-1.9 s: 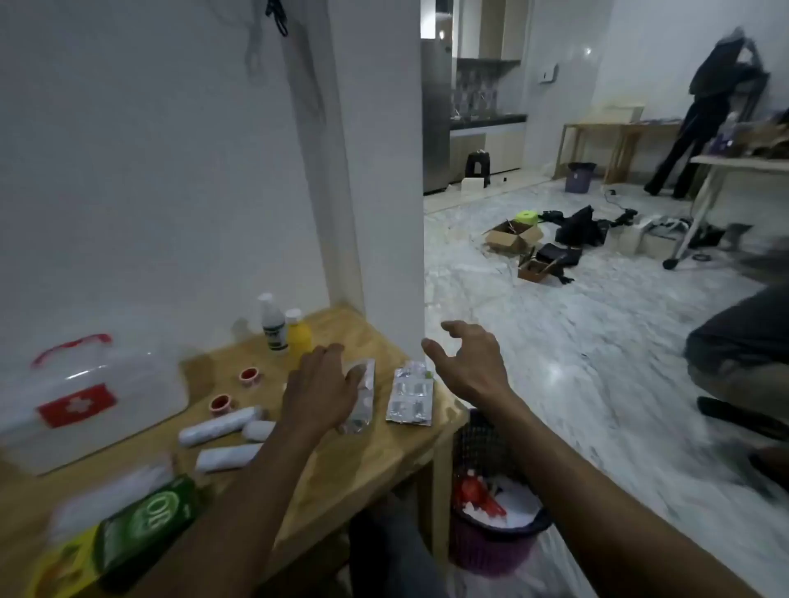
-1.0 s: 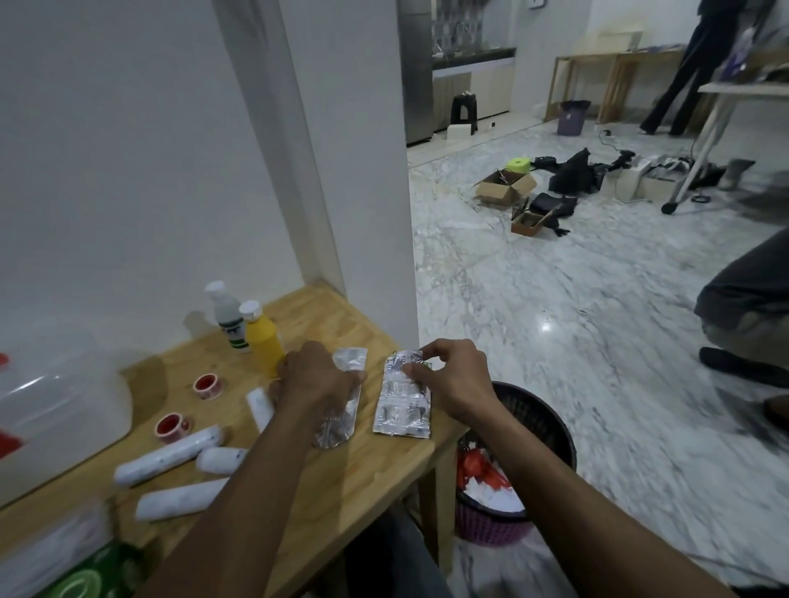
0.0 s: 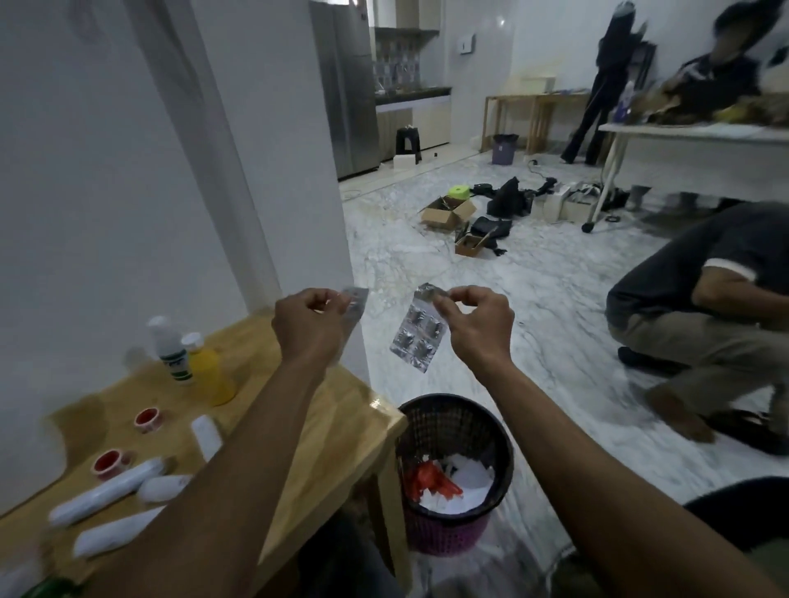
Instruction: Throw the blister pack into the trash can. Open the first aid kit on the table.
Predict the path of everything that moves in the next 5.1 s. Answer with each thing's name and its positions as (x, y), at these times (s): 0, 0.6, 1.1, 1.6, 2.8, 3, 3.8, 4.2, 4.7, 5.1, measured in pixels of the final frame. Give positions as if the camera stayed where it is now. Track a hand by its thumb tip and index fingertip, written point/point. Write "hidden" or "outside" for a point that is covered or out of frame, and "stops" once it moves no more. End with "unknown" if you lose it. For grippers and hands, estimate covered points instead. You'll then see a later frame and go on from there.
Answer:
silver blister pack: (351, 312) (468, 366) (449, 405) hidden hidden hidden hidden hidden hidden hidden
silver blister pack: (420, 329) (493, 391) (466, 434) (467, 482) (467, 482) hidden hidden hidden hidden hidden
translucent first aid kit with red latch and handle: (22, 450) (22, 450) (22, 450) (22, 450) (22, 450) (22, 450) (22, 450) outside outside outside
left hand: (346, 292)/(343, 298) (462, 361)/(462, 367) (445, 401)/(445, 404) (439, 402)/(426, 400) (260, 344)/(256, 347) (116, 407)/(115, 404) outside outside outside outside
right hand: (436, 291)/(441, 299) (508, 355)/(514, 365) (476, 395)/(481, 406) (466, 407)/(478, 401) (347, 323)/(354, 305) (234, 365)/(244, 343) outside outside outside outside/(2, 387)

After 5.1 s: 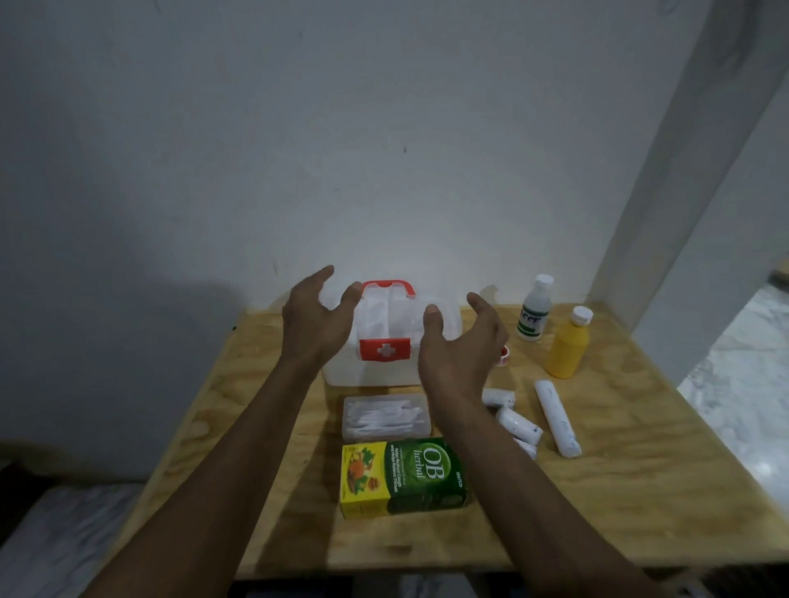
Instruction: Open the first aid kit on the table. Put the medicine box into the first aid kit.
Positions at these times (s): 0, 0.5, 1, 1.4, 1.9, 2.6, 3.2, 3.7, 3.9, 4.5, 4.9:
left hand: (356, 280)/(329, 263) (373, 290)/(350, 272) (371, 290)/(350, 273) (371, 288)/(349, 272) (338, 276)/(325, 269) (360, 297)/(333, 285) (363, 306)/(337, 292) (361, 307)/(338, 295) stops
right hand: (436, 305)/(471, 292) (398, 338)/(437, 353) (383, 342)/(398, 331) (403, 332)/(407, 317) (410, 330)/(401, 322) (397, 192)/(401, 191) (399, 176)/(391, 173) (390, 190)/(394, 171) (394, 195)/(399, 171) (408, 408)/(405, 367) (411, 509)/(403, 437)

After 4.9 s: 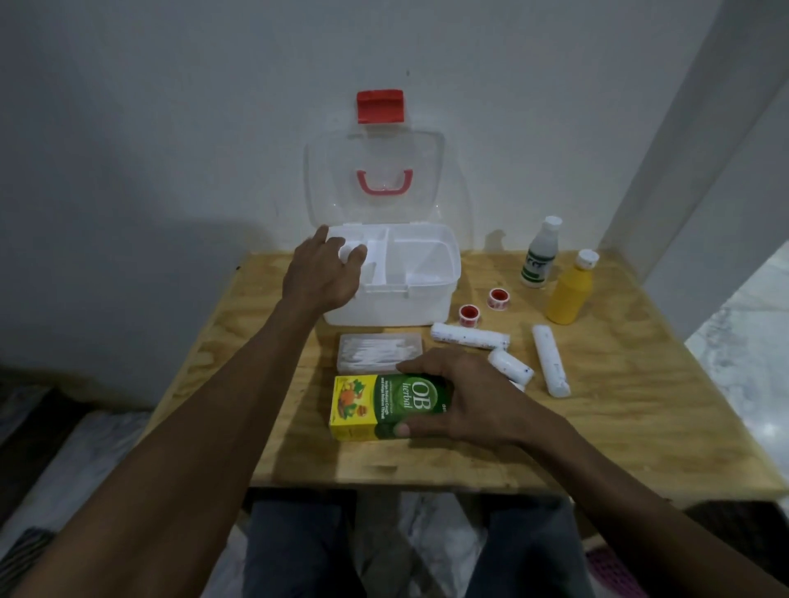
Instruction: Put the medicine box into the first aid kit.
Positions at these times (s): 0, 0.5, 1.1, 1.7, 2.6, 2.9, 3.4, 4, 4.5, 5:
green and yellow OB Herbal medicine box: (391, 406) (391, 407) (447, 264) (440, 250) (416, 272) (409, 281) (415, 287) (398, 284) stops
right hand: (395, 429)/(394, 367) (399, 436)/(401, 365) (455, 284)/(462, 234) (439, 251)/(448, 221) (403, 280)/(408, 244) (408, 289)/(413, 258) (407, 253)/(414, 263) (385, 218)/(388, 221) (380, 221)/(391, 208) (375, 223)/(389, 207)

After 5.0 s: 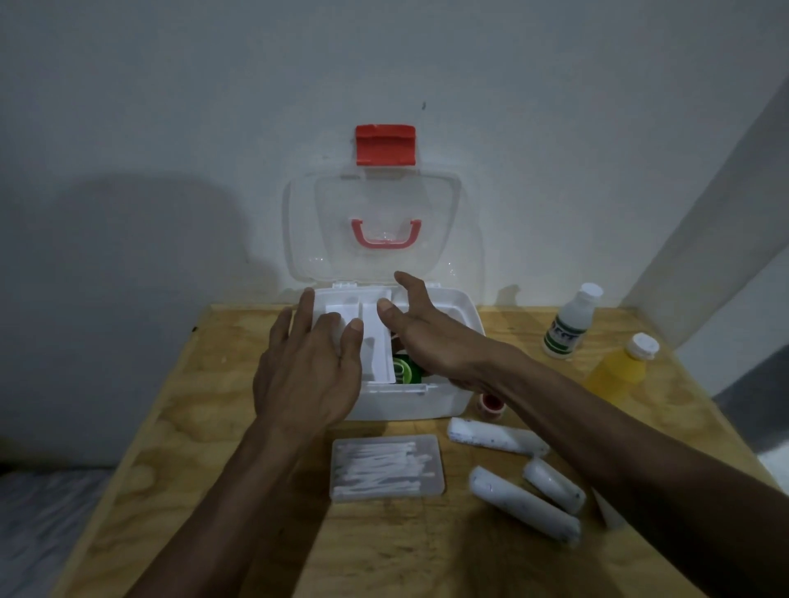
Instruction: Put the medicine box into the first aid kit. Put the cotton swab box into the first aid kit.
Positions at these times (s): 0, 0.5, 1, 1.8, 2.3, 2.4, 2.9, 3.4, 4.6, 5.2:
clear cotton swab box: (387, 467) (387, 467) (387, 467) (407, 490) (459, 314) (455, 316) (422, 323) (414, 329) (405, 323) hidden
right hand: (379, 296)/(393, 267) (395, 300)/(400, 272) (406, 502)/(410, 426) (433, 531)/(434, 433) (473, 331)/(493, 280) (467, 331)/(490, 286) (423, 344)/(444, 300) (407, 348)/(420, 301) (384, 311)/(392, 291) (380, 312)/(388, 277)

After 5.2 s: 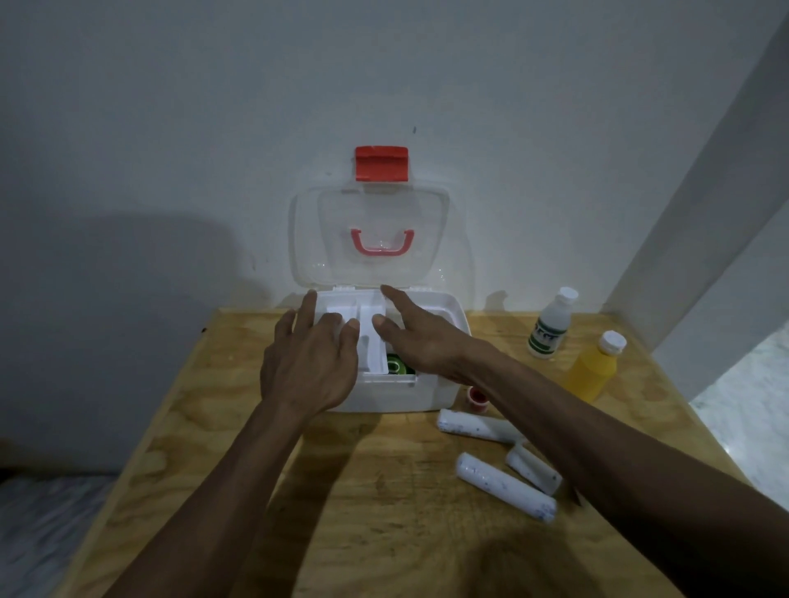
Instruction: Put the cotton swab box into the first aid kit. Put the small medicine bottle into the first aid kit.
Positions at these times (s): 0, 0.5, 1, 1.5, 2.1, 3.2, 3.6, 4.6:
small red and white roll: (477, 398) (477, 398) (477, 398) (477, 398) (477, 398) hidden hidden (350, 326)
small red and white roll: (510, 373) (510, 373) (510, 373) (510, 373) (510, 373) (510, 373) (510, 376) (414, 309)
left hand: (353, 325)/(339, 315) (351, 324)/(341, 317) (351, 324)/(339, 317) (350, 324)/(340, 314) (350, 324)/(340, 315) (501, 402)/(496, 400) (496, 409)/(494, 404) (347, 328)/(352, 320)
right hand: (376, 311)/(383, 281) (385, 298)/(393, 284) (380, 291)/(386, 284) (383, 295)/(385, 289) (389, 291)/(393, 283) (523, 369)/(520, 356) (510, 378)/(512, 382) (410, 310)/(412, 308)

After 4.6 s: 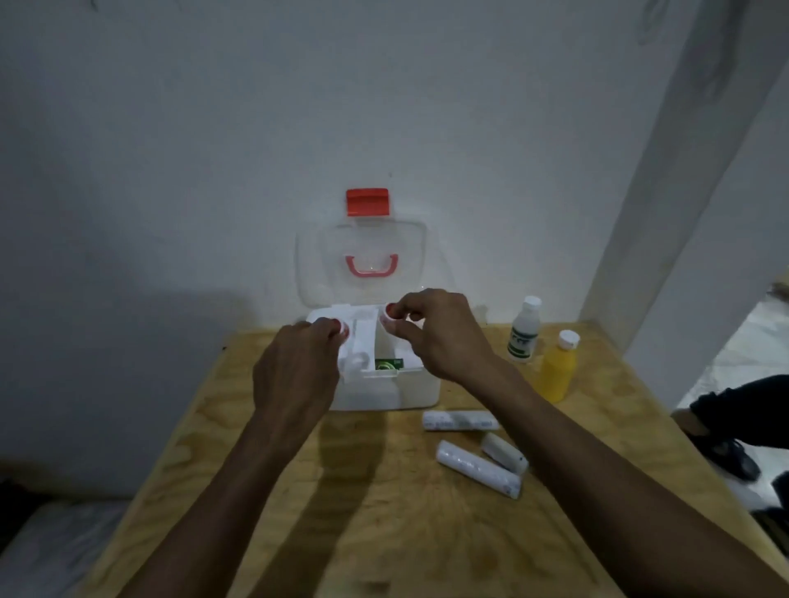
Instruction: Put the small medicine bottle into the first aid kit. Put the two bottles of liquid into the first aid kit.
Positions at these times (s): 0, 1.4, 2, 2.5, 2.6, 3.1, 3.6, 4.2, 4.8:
small red and white roll: (340, 330) (321, 329) stops
small red and white roll: (391, 314) (340, 322) stops
white bottle with green label: (525, 329) (525, 329) (525, 329) (525, 329) (529, 334) (529, 335) (527, 299) (397, 291) (404, 332)
yellow bottle with white cap: (557, 367) (557, 367) (557, 367) (557, 367) (557, 369) (557, 368) (565, 329) (432, 297) (426, 335)
left hand: (335, 329)/(340, 324) (320, 327)/(319, 316) (469, 325)/(463, 309) (542, 307)/(538, 284) (540, 309)/(539, 292) (544, 308)/(540, 297) (542, 263)/(533, 250) (403, 255)/(394, 244) (414, 298)/(408, 290)
right hand: (385, 314)/(389, 314) (344, 318)/(344, 306) (546, 298)/(541, 291) (562, 340)/(568, 324) (561, 347)/(569, 327) (561, 346)/(569, 331) (572, 296)/(578, 285) (433, 265)/(439, 255) (420, 303)/(425, 293)

